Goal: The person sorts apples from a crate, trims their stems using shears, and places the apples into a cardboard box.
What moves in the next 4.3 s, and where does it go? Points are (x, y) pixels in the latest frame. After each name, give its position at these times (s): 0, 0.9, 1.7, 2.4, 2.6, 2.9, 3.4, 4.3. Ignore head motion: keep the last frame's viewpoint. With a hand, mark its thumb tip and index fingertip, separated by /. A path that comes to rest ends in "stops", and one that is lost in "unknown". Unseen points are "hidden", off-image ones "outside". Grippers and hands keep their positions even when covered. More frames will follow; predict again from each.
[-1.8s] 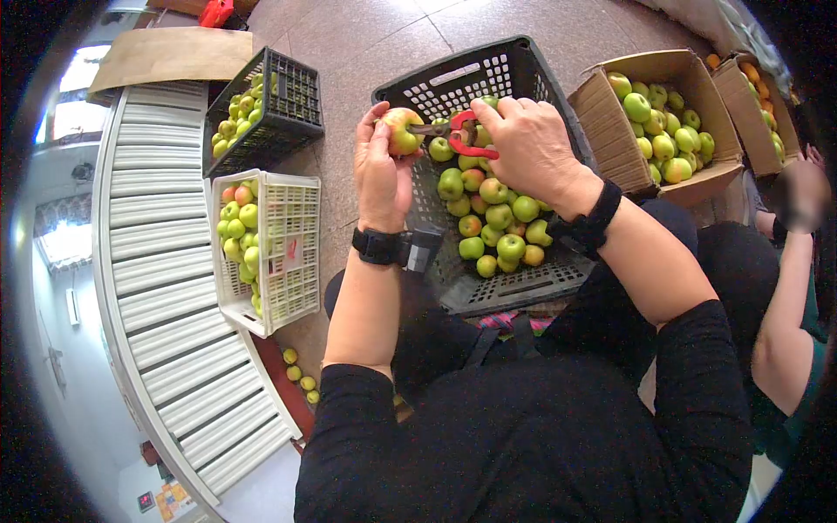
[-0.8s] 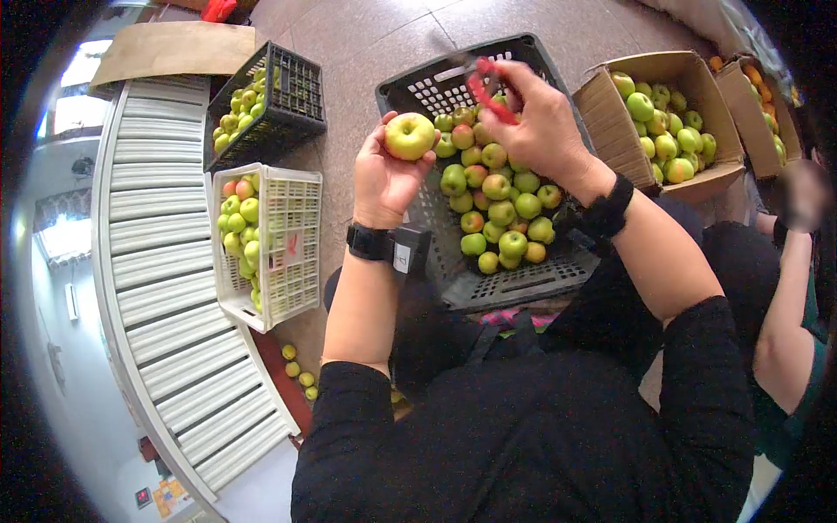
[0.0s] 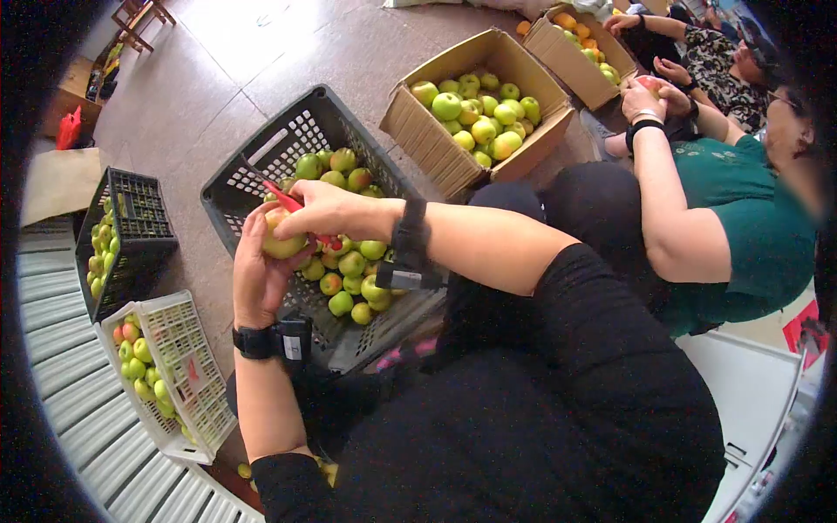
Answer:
red-handled shears: (290, 205) (503, 69) (476, 50) (349, 103) (328, 176) (343, 149) (329, 117) (278, 217)
yellow apple with red blush: (281, 233) (496, 85) hidden hidden hidden hidden hidden hidden
left hand: (260, 216)/(277, 203) (203, 253)/(206, 245) (194, 256)/(194, 249) (190, 270)/(186, 257) (186, 278)/(182, 269) (191, 260)/(181, 255) (376, 223)/(376, 222) (206, 243)/(238, 231)
right hand: (278, 234)/(284, 214) (494, 79)/(510, 83) (460, 51)/(473, 51) (363, 126)/(364, 82) (314, 211)/(320, 166) (322, 154)/(329, 128) (348, 141)/(354, 94) (314, 220)/(292, 180)

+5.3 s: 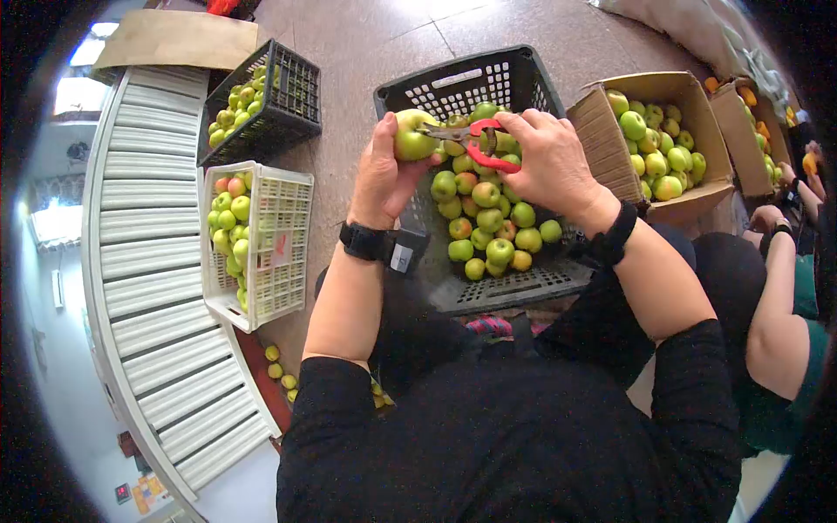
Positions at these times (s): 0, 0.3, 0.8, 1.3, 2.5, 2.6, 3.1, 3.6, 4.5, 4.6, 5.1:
red-handled shears: (479, 140) (479, 142) (476, 146) (522, 94) (679, 146) (678, 152) (652, 80) (547, 111) (537, 103) (550, 94) (557, 102)
green apple: (412, 135) (413, 133) (409, 135) (412, 138) (674, 155) hidden hidden hidden hidden hidden hidden
green apple with faint blush: hidden hidden hidden hidden hidden hidden hidden hidden (486, 194) (492, 182) (500, 179)
left hand: (387, 113)/(417, 118) (398, 115)/(411, 111) (396, 119)/(405, 113) (383, 120)/(417, 117) (421, 113)/(443, 110) (419, 109)/(442, 107) (397, 108)/(414, 110) (422, 126)/(424, 129) (494, 202)/(485, 178) (503, 188)/(487, 167) (482, 166)/(510, 155)
right hand: (505, 160)/(502, 119) (509, 162)/(504, 128) (509, 161)/(507, 137) (510, 121)/(526, 101) (676, 156)/(694, 154) (673, 162)/(685, 151) (647, 101)/(657, 75) (546, 138)/(558, 94) (560, 126)/(571, 100) (570, 119)/(583, 99) (571, 125)/(588, 105)

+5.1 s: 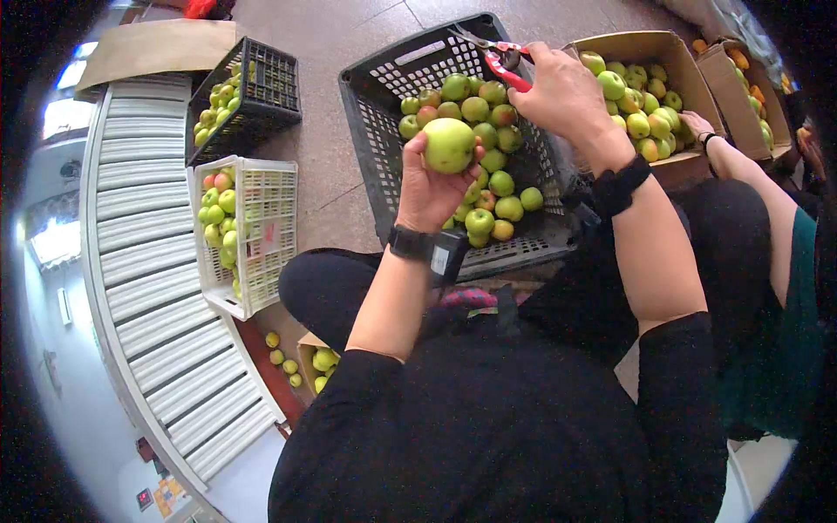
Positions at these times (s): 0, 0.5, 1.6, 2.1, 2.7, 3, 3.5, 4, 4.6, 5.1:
red-handled shears: (501, 60) (470, 111) (471, 111) (541, 16) (600, 16) (589, 44) (509, 33) (486, 23) (492, 39) (495, 45)
green apple with faint blush: (447, 145) (414, 145) (412, 136) (625, 127) (640, 144) stops
green apple: hidden hidden hidden hidden hidden hidden (420, 154) (442, 160) (440, 129) (415, 139)
left hand: (424, 134)/(457, 120) (443, 151)/(407, 123) (439, 143)/(407, 118) (635, 148)/(630, 115) (615, 130)/(612, 123) (594, 117)/(593, 109) (427, 164)/(422, 157) (450, 161)/(444, 159) (427, 130)/(451, 110) (375, 122)/(428, 111)
right hand: (518, 82)/(537, 60) (498, 130)/(501, 98) (491, 134)/(503, 106) (546, 65)/(583, 16) (591, 35)/(620, 7) (575, 47)/(597, 14) (515, 60)/(526, 15) (493, 47)/(504, 6) (502, 62)/(513, 27) (506, 70)/(517, 33)

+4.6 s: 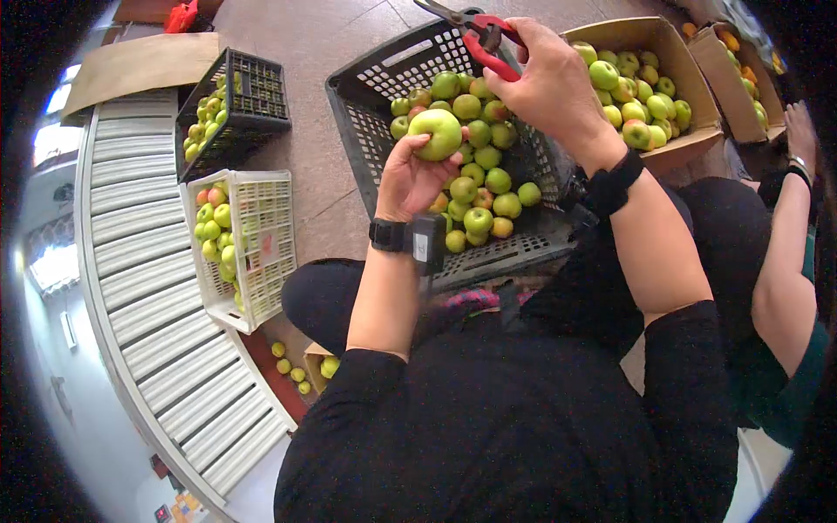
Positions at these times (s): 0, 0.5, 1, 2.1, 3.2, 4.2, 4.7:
red-handled shears: (484, 39) (487, 46) (491, 40) outside (514, 37) (506, 15) (442, 62)
green apple: (434, 135) (409, 148) (420, 144) (620, 109) hidden hidden hidden
large green apple: hidden hidden hidden hidden (465, 187) (429, 118) (419, 94)
left hand: (421, 138)/(444, 114) (366, 133)/(421, 117) (380, 115)/(436, 110) (608, 108)/(614, 92) (476, 191)/(455, 179) (419, 111)/(469, 93) (420, 74)/(431, 80)
right hand: (496, 64)/(506, 25) (500, 72)/(510, 32) (501, 70)/(513, 32) (555, 39)/(584, 5) (510, 38)/(520, 1) (511, 38)/(525, 9) (438, 109)/(448, 74)

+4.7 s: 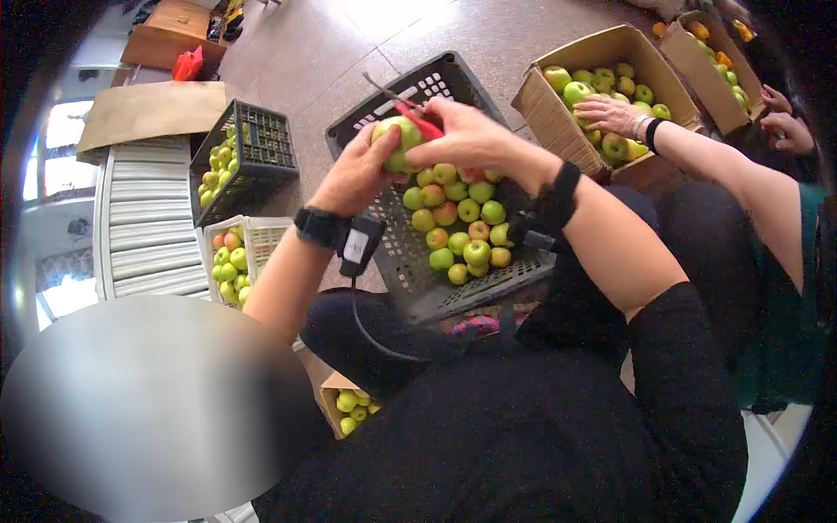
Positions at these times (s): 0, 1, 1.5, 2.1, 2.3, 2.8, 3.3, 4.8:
red-handled shears: (412, 112) (488, 175) (589, 83) (638, 99) (636, 109) (567, 34) (452, 154) (468, 101)
large green apple: (396, 143) (454, 184) (560, 86) (633, 117) hidden hidden hidden hidden
left hand: (393, 126)/(406, 129) (284, 364)/(300, 339) (332, 193)/(328, 179) (322, 136)/(344, 135) (312, 134)/(335, 129) (305, 133)/(322, 135) (400, 159)/(394, 151) (389, 178)/(432, 165)
right hand: (411, 154)/(420, 122) (451, 188)/(461, 175) (557, 79)/(564, 80) (630, 110)/(643, 113) (630, 123)/(643, 126) (555, 47)/(569, 54) (420, 118)/(419, 129) (440, 115)/(450, 111)

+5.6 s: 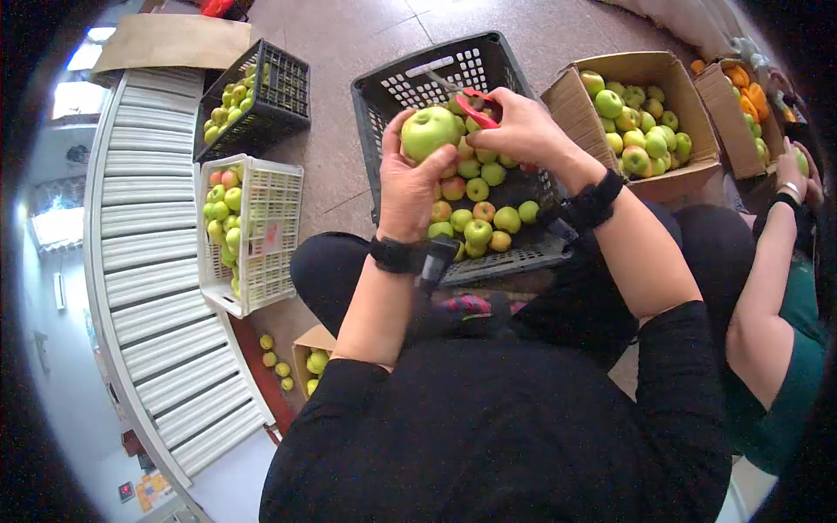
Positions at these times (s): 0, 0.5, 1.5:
red-handled shears: (471, 105) (465, 101) (548, 22)
large green apple: (430, 136) (422, 137) (611, 127)
left hand: (449, 144)/(421, 111) (453, 156)/(407, 117) (619, 125)/(617, 122)
right hand: (467, 137)/(491, 110) (465, 133)/(482, 99) (531, 49)/(563, 29)

